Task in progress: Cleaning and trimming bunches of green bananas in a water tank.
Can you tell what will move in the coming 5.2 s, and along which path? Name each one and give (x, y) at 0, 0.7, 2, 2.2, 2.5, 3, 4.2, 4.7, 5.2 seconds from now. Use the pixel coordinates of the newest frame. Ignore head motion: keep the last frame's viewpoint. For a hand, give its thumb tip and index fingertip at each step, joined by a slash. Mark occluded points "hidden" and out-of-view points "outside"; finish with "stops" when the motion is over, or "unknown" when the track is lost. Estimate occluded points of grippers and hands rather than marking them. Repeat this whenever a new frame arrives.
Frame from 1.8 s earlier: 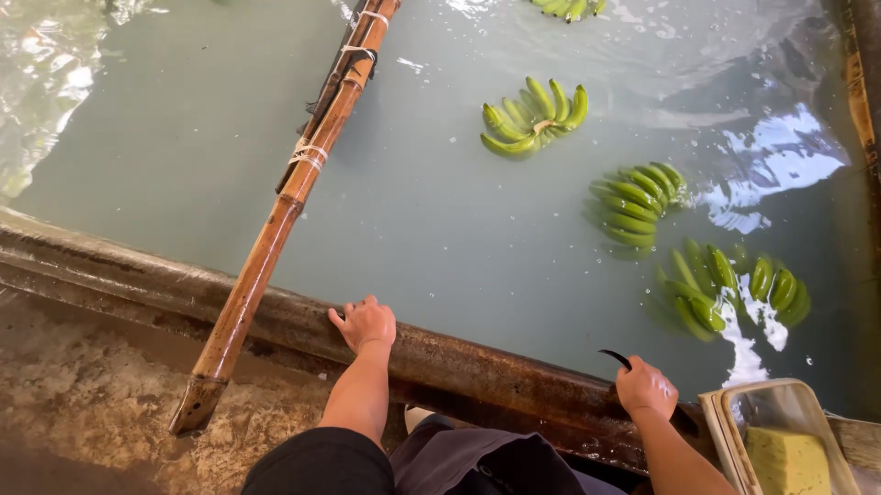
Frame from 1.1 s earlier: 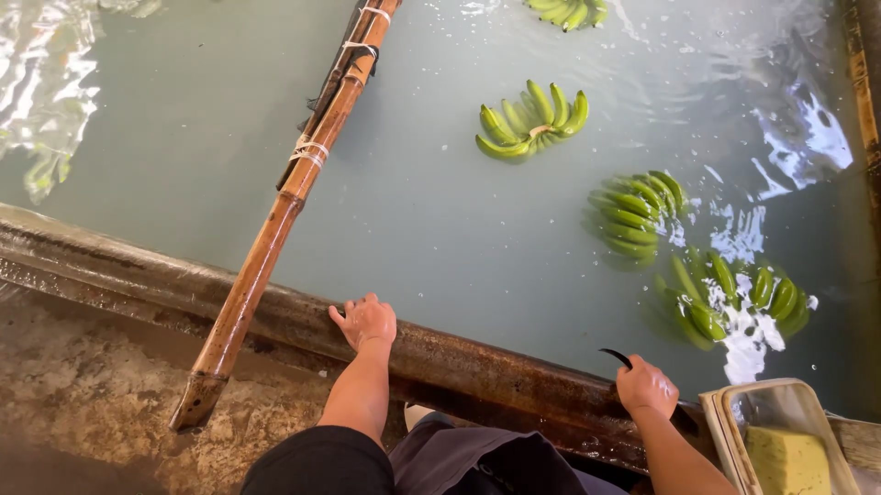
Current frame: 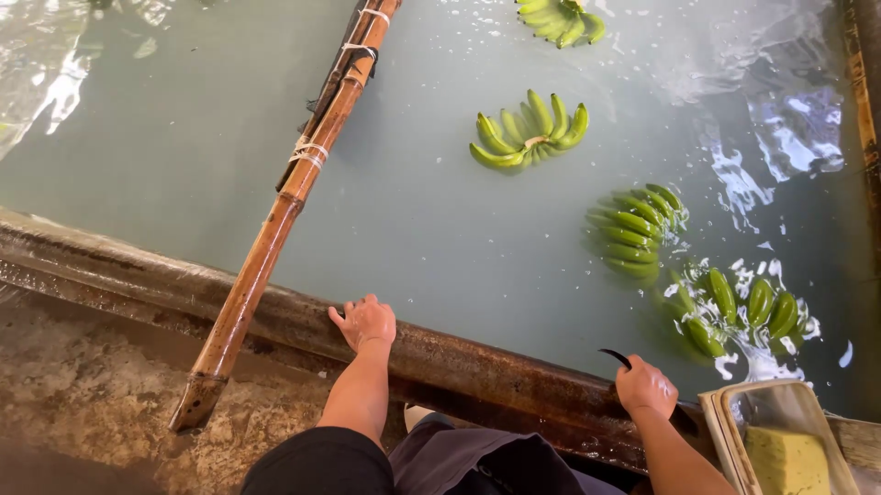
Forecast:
green banana bunch: (529, 132) (529, 132) (564, 141) (551, 164) (535, 187) (513, 200) (283, 164) stops
green banana bunch: (637, 230) (637, 230) (637, 230) (637, 230) (637, 230) (637, 230) (647, 256) (614, 273) (570, 267)
left hand: (375, 303)/(373, 307) (378, 302)/(372, 303) (510, 222)/(510, 206) (492, 230)/(485, 226) (470, 215)/(485, 232) (446, 216)/(462, 228) (606, 283)/(614, 264) (563, 282)/(570, 271) (574, 265)/(542, 230)

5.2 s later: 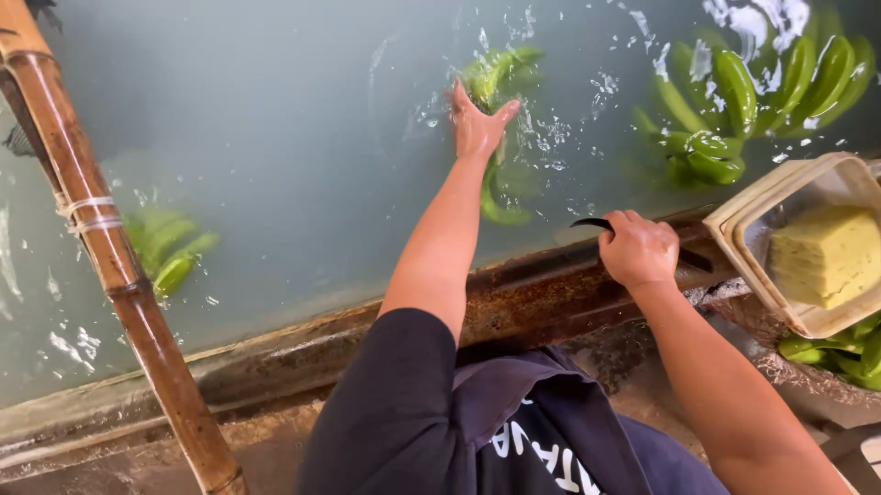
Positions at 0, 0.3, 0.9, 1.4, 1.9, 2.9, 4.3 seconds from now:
curved black knife: (607, 226) (607, 226) (618, 224) (632, 221) (584, 203) (405, 181) (531, 203)
green banana bunch: (501, 131) (481, 147) (413, 177) (410, 205) (381, 209) (324, 229) (247, 257)
left hand: (515, 100)/(451, 75) (441, 122)/(419, 116) (426, 230)/(415, 172) (414, 210)/(401, 191) (406, 214)/(409, 213) (409, 216)/(384, 204) (265, 213)/(292, 189)
right hand: (608, 228)/(610, 222) (608, 228)/(609, 223) (618, 227)/(619, 221) (632, 225)/(634, 223) (564, 214)/(578, 194) (412, 190)/(399, 171) (498, 154)/(519, 145)

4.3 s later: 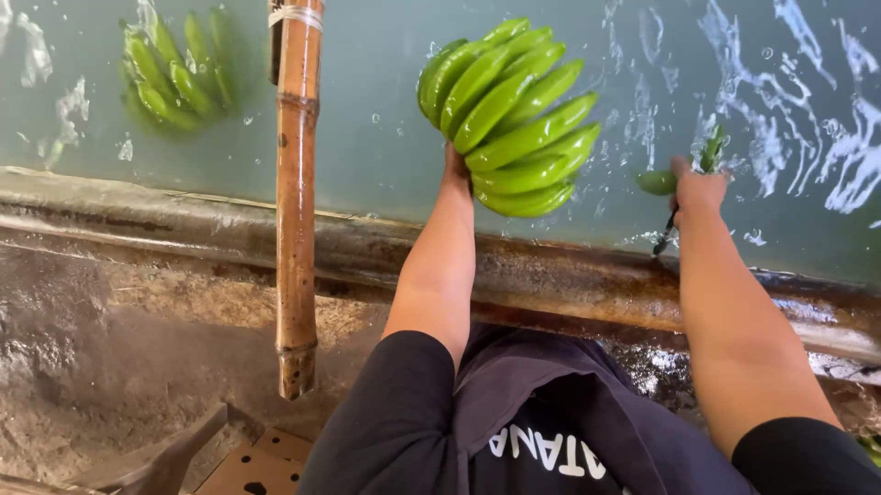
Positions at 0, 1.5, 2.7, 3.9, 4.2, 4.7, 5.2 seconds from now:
curved black knife: (673, 220) (757, 258) (758, 254) (759, 249) (759, 250) (761, 247) (766, 248)
green banana bunch: (509, 118) (322, 10) stops
green banana bunch: hidden outside (556, 65) (548, 104) (534, 77) (510, 76) (487, 62)
single green banana: (666, 180) (748, 225) (745, 222) (750, 218) stops
left hand: (436, 106)/(467, 97) (589, 32)/outside (485, 59)/(522, 62) (496, 89)/(527, 74) (496, 91)/(519, 73) (496, 40)/(493, 35) (525, 56)/(507, 24)
right hand: (671, 161)/(691, 163) (742, 248)/(774, 233) (742, 244)/(774, 227) (744, 242)/(779, 224) stops

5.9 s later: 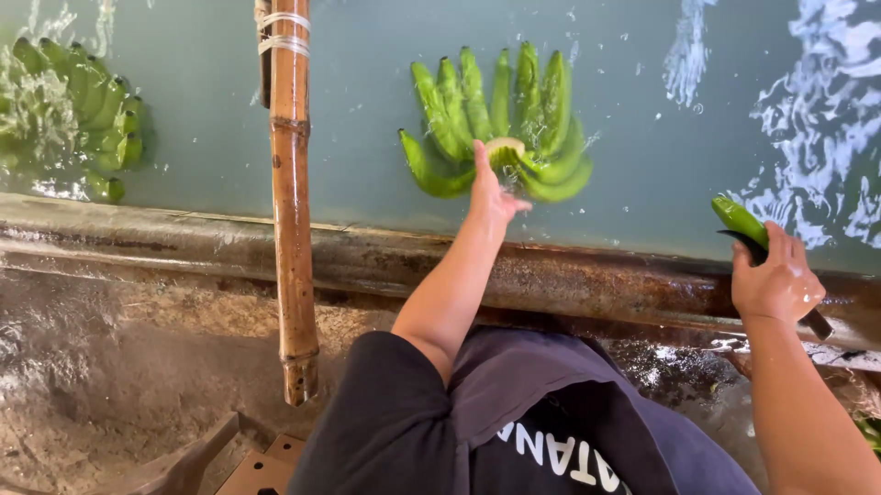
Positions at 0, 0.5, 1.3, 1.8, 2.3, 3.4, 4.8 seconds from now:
curved black knife: (756, 250) (712, 203) (625, 92) (740, 184) (715, 221) (764, 232) (779, 246)
green banana bunch: (496, 124) (504, 113) (510, 119) (452, 128) (373, 116) (289, 90) (289, 90)
green banana bunch: hidden hidden hidden hidden (676, 25) (671, 14) (586, 87)
single green banana: (741, 221) (699, 204) (717, 221) (728, 231) hidden (773, 214) (761, 236)
left hand: (484, 138)/(493, 168) (495, 154)/(499, 158) (502, 154)/(510, 161) (440, 160)/(450, 167) (412, 124)/(397, 109) (678, 45)/(640, 48) (540, 86)/(575, 81)
right hand: (740, 249)/(769, 233) (685, 212)/(711, 196) (600, 91)/(615, 94) (712, 191)/(738, 182) (718, 237)/(727, 226) (752, 229)/(766, 217) (766, 239)/(778, 240)

